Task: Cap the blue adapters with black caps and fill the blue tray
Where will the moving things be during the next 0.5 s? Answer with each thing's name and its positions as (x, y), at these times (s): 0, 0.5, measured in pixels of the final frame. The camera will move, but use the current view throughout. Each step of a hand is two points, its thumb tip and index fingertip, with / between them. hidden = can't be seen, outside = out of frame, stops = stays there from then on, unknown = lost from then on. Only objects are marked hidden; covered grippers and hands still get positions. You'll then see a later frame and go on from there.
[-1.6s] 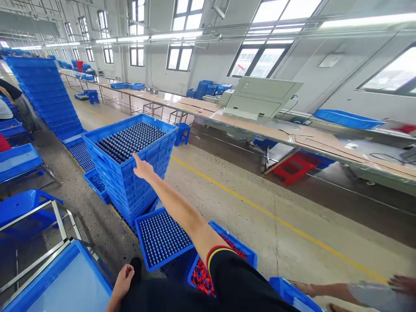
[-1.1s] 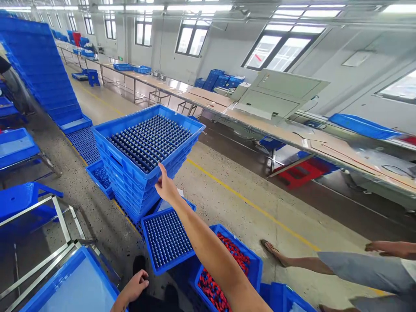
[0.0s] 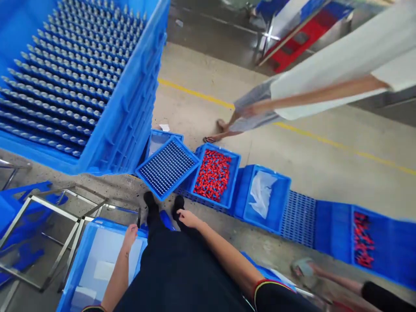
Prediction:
left hand: (140, 227)/(139, 227) (157, 207)/(153, 206)
right hand: (174, 215)/(176, 215) (193, 202)/(192, 204)

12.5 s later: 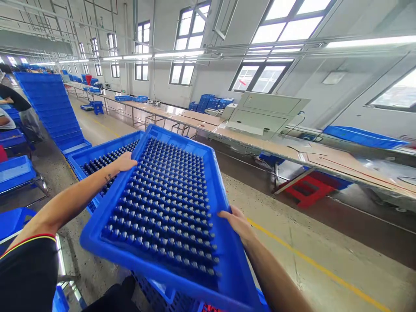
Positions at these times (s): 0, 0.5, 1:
blue tray with rows of capped adapters: (166, 208) (226, 269) (182, 263)
left hand: (136, 165)/(137, 165) (185, 233)/(186, 230) (159, 250)/(160, 248)
right hand: (217, 213)/(216, 208) outside unknown

